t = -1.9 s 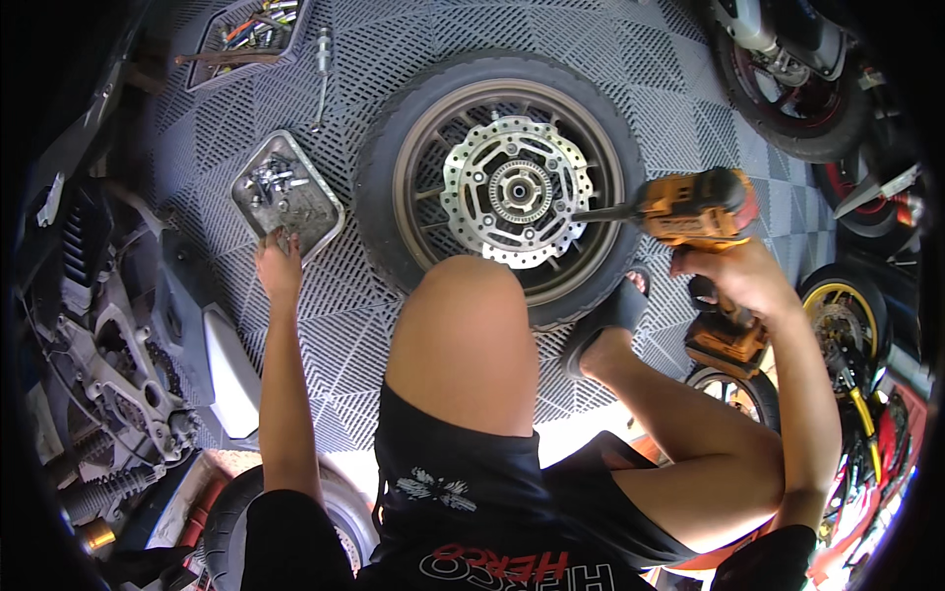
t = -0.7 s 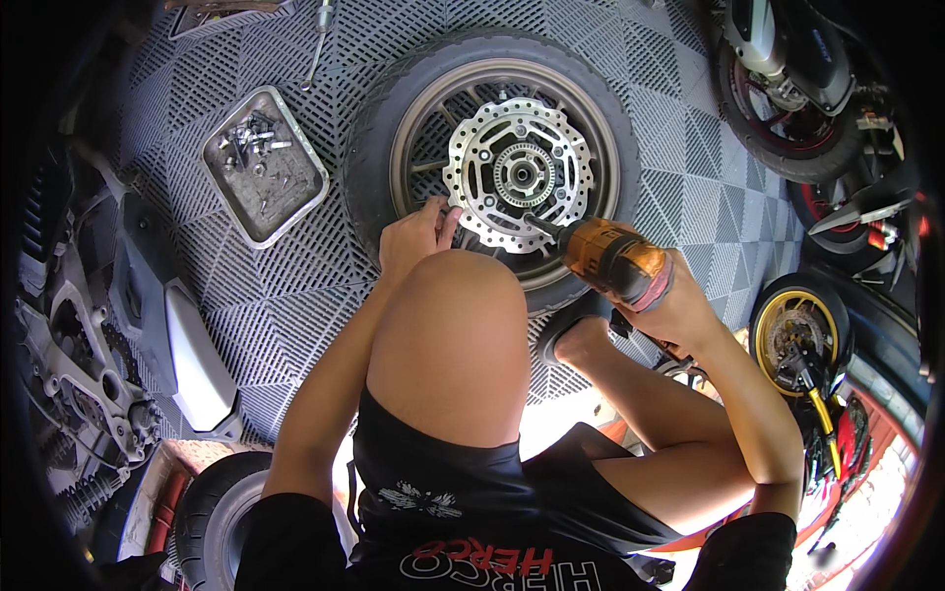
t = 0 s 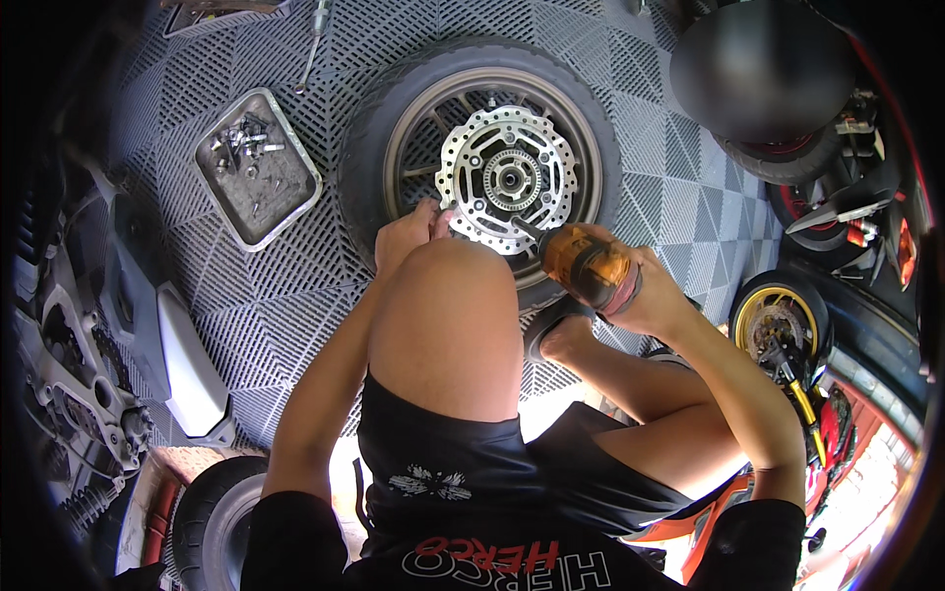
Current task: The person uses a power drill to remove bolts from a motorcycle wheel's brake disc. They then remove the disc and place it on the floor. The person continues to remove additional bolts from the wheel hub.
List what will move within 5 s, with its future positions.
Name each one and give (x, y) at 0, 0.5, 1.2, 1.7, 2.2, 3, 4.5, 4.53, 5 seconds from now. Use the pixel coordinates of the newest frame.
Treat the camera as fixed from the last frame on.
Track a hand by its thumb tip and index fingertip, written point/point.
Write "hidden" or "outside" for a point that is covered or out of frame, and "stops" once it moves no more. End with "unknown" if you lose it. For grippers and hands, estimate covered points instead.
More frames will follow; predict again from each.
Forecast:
orange cordless impact drill: (591, 267) (587, 267) (634, 252) (684, 250) (703, 247) (576, 208) (566, 224) (568, 223) (578, 225)
long dark socket bit: (527, 228) (525, 226) (543, 226) (564, 205) (539, 189) (494, 201) (483, 204) stops
silver disc bolt: (514, 220) (512, 219) (513, 221) (516, 194) (386, 160) hidden hidden hidden hidden
silver disc bolt: (478, 204) (478, 204) (478, 204) (478, 204) (478, 204) (478, 204) (460, 202) stops
left hand: (447, 216)/(434, 211) (443, 215)/(431, 212) (460, 196)/(451, 196) (514, 196)/(522, 193) (370, 163)/(375, 164) (457, 209)/(456, 213) stops
right hand: (582, 291)/(577, 232) (582, 291)/(575, 240) (610, 291)/(602, 262) (660, 288)/(644, 275) (674, 293)/(654, 269) (561, 253)/(559, 223) (559, 266)/(554, 229) (561, 265)/(555, 227) (568, 266)/(560, 233)

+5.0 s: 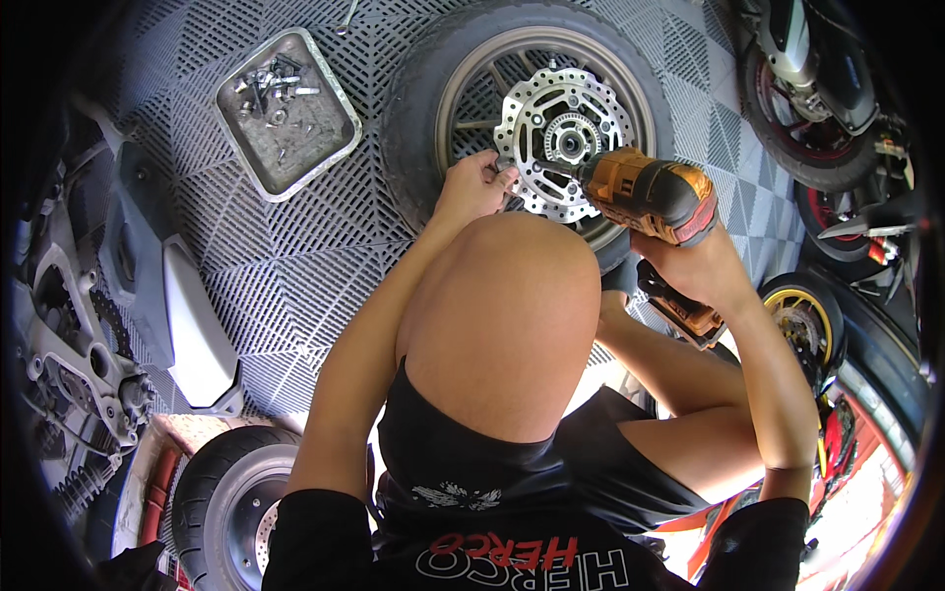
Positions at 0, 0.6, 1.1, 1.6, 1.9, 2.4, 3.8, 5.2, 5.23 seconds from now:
orange cordless impact drill: (653, 199) (640, 219) (644, 215) (640, 191) (643, 187) (656, 196) (738, 228) (633, 117) (634, 118)
long dark socket bit: (558, 168) (564, 176) (565, 179) (554, 167) (556, 167) (566, 169) (652, 170) (554, 115) (555, 115)
left hand: (514, 173)/(504, 171) (511, 172)/(503, 175) (511, 172)/(501, 169) (511, 172)/(501, 178) (510, 172)/(502, 178) (517, 172)/(510, 173) (400, 108)/(387, 97) (500, 161)/(485, 163) (499, 161)/(485, 162)
right hand: (637, 241)/(633, 205) (627, 255)/(624, 219) (633, 251)/(628, 218) (628, 222)/(623, 194) (632, 220)/(623, 191) (632, 225)/(627, 194) (704, 253)/(699, 231) (624, 162)/(615, 124) (625, 165)/(617, 126)

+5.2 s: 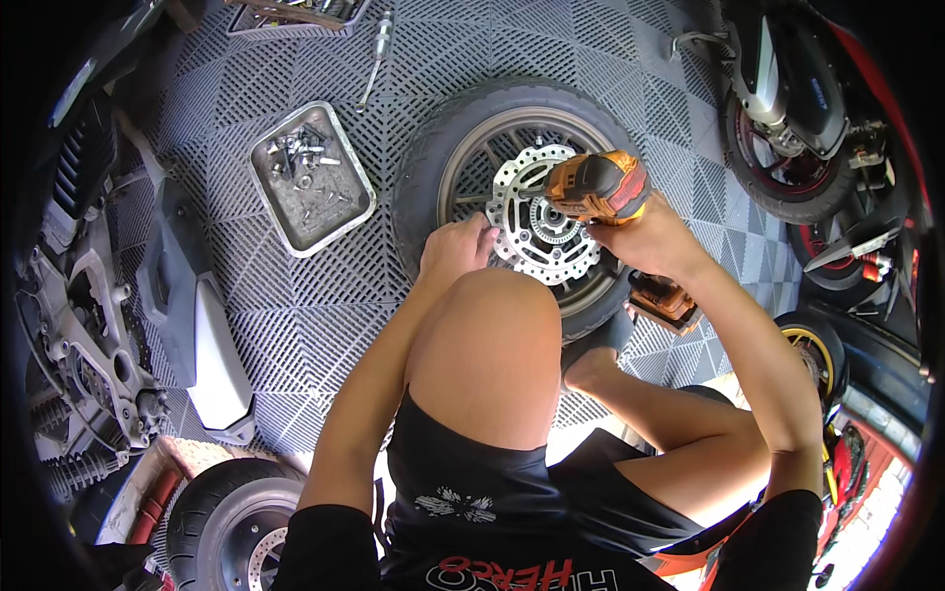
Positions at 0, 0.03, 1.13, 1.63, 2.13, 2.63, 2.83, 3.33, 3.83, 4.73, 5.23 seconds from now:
orange cordless impact drill: (600, 188) (601, 188) (712, 237) (725, 236) (748, 247) (744, 278) (701, 294) (659, 304) (646, 302) (669, 297) (669, 297)
silver brake disc: (548, 216) (548, 216) (548, 216) (548, 216) (548, 216) (564, 216) (553, 214) (447, 114) (464, 56) (515, 51) (515, 51)
long dark socket bit: (533, 192) (534, 193) (589, 192) (575, 188) (604, 186) (705, 233) (693, 250) (684, 265) (680, 264) (696, 258) (696, 258)
silver disc bolt: (520, 194) (520, 194) (528, 182) (500, 174) hidden hidden hidden hidden hidden hidden hidden
left hand: (495, 233)/(482, 234) (494, 233)/(483, 234) (535, 181)/(540, 183) (510, 175)/(519, 181) (333, 176)/(333, 181) (504, 216)/(477, 199) (510, 209)/(486, 199) (329, 81)/(330, 97) (392, 67)/(385, 66) (550, 197)/(549, 179) (553, 189)/(557, 174)
right hand: (592, 228)/(585, 195) (593, 230)/(587, 197) (692, 273)/(672, 252) (700, 282)/(677, 258) (721, 285)/(700, 266) (726, 294)/(729, 273) (700, 307)/(714, 273) (649, 311)/(683, 289) (663, 293)/(674, 279) (650, 293)/(657, 276) (627, 260)/(637, 238)

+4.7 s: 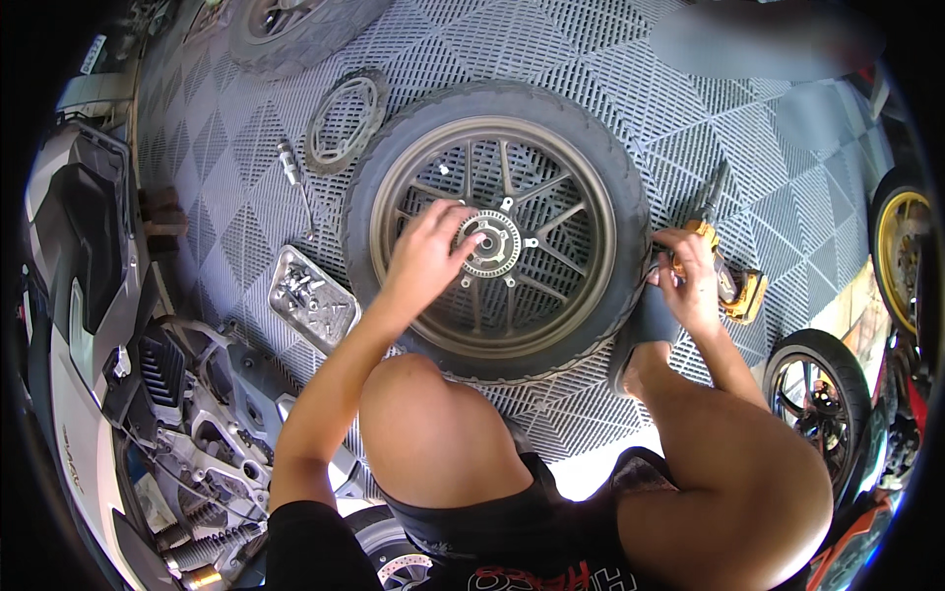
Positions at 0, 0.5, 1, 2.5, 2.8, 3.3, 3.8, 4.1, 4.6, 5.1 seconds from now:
orange cordless impact drill: (709, 254) (709, 254) (692, 246) (712, 253) (704, 246) (703, 257) (710, 253) (701, 302) (265, 577) hidden
silver brake disc: (347, 121) (347, 121) (342, 120) (275, 204) stops
long dark socket bit: (718, 185) (718, 185) (698, 184) (730, 187) (722, 182) (723, 189) (727, 183) (669, 215) (176, 465) hidden
left hand: (474, 225)/(466, 206) (478, 212)/(475, 193) (326, 147)/(328, 144) (355, 210)/(355, 199) (492, 227)/(494, 204) (521, 192)/(506, 205) (524, 203)/(510, 211) (564, 210)/(604, 264) (304, 457)/(312, 476) unknown
right hand: (675, 260)/(671, 237) (609, 242)/(602, 211) (683, 252)/(683, 231) (718, 278)/(739, 235) (704, 262)/(728, 214) (699, 263)/(732, 220) (703, 260)/(734, 218) (686, 340)/(694, 224) outside/(124, 532) unknown

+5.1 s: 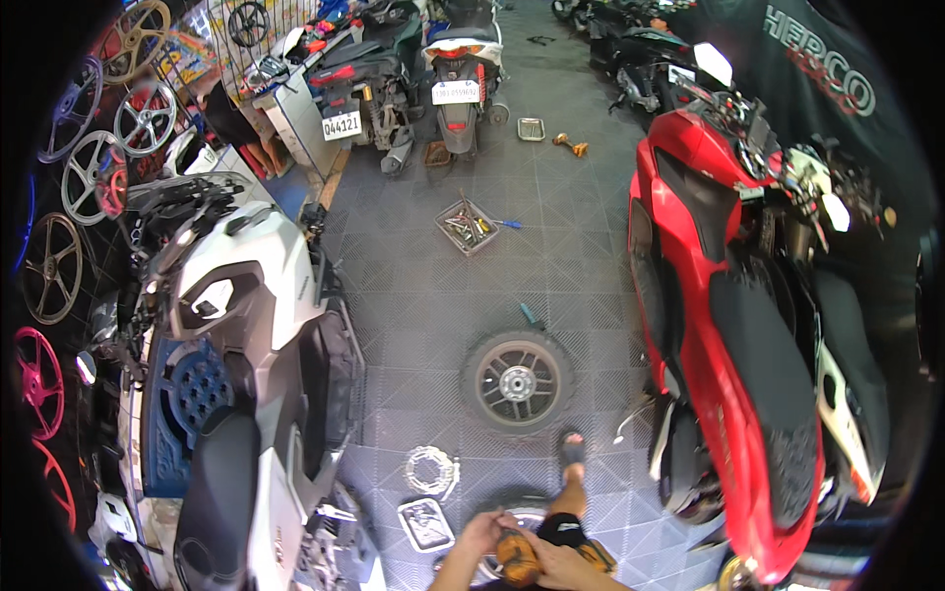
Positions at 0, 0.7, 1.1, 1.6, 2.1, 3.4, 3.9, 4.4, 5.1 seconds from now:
orange cordless impact drill: (517, 557) (538, 311) (478, 205) (500, 171) (492, 182) (523, 205) (498, 234) (508, 269) (511, 287)
long dark socket bit: hidden hidden hidden (467, 147) (470, 192) (472, 288) stops
left hand: (503, 508)/(503, 517) (534, 295)/(526, 298) (487, 207)/(480, 207) (470, 147)/(479, 153) (460, 193)/(469, 197) (481, 273)/(474, 259) (473, 313)/(470, 308) (455, 271)/(453, 278) (465, 309)/(463, 315)
right hand: (527, 576)/(522, 533) (544, 299)/(540, 251) (472, 159)/(473, 157) (491, 160)/(494, 180) (483, 178)/(479, 190) (523, 202)/(519, 216) (500, 229)/(492, 239) (510, 255)/(501, 271) (516, 269)/(507, 285)

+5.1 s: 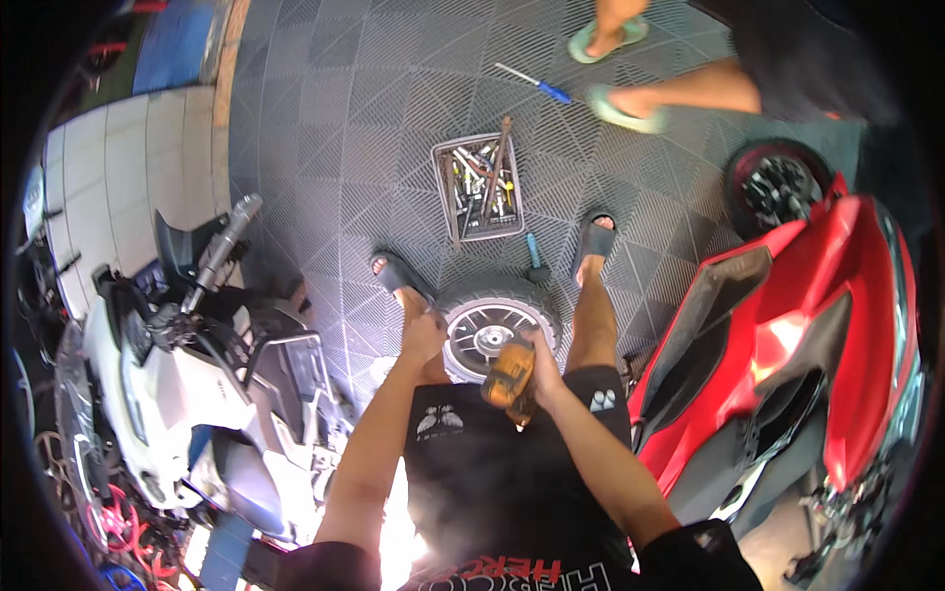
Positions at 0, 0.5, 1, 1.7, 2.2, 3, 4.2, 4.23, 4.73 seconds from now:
orange cordless impact drill: (509, 377) (566, 311) (541, 312) (541, 315) (535, 314) (532, 320) (526, 346) (529, 341) (585, 291)
bit socket with green band: hidden (469, 180) (469, 180) hidden hidden hidden (459, 197) (456, 198) (482, 316)
left hand: (444, 318)/(441, 319) (475, 206)/(457, 196) (466, 203)/(455, 195) (471, 183)/(457, 183) (487, 181)/(457, 178) (466, 174)/(460, 181) (462, 202)/(476, 199) (458, 204)/(471, 200) (502, 321)/(476, 294)
right hand: (529, 332)/(508, 343) (593, 279)/(559, 302) (559, 290)/(539, 305) (545, 306)/(538, 307) (546, 301)/(531, 304) (537, 307)/(530, 309) (528, 312)/(517, 322) (532, 308)/(519, 319) (574, 259)/(551, 269)

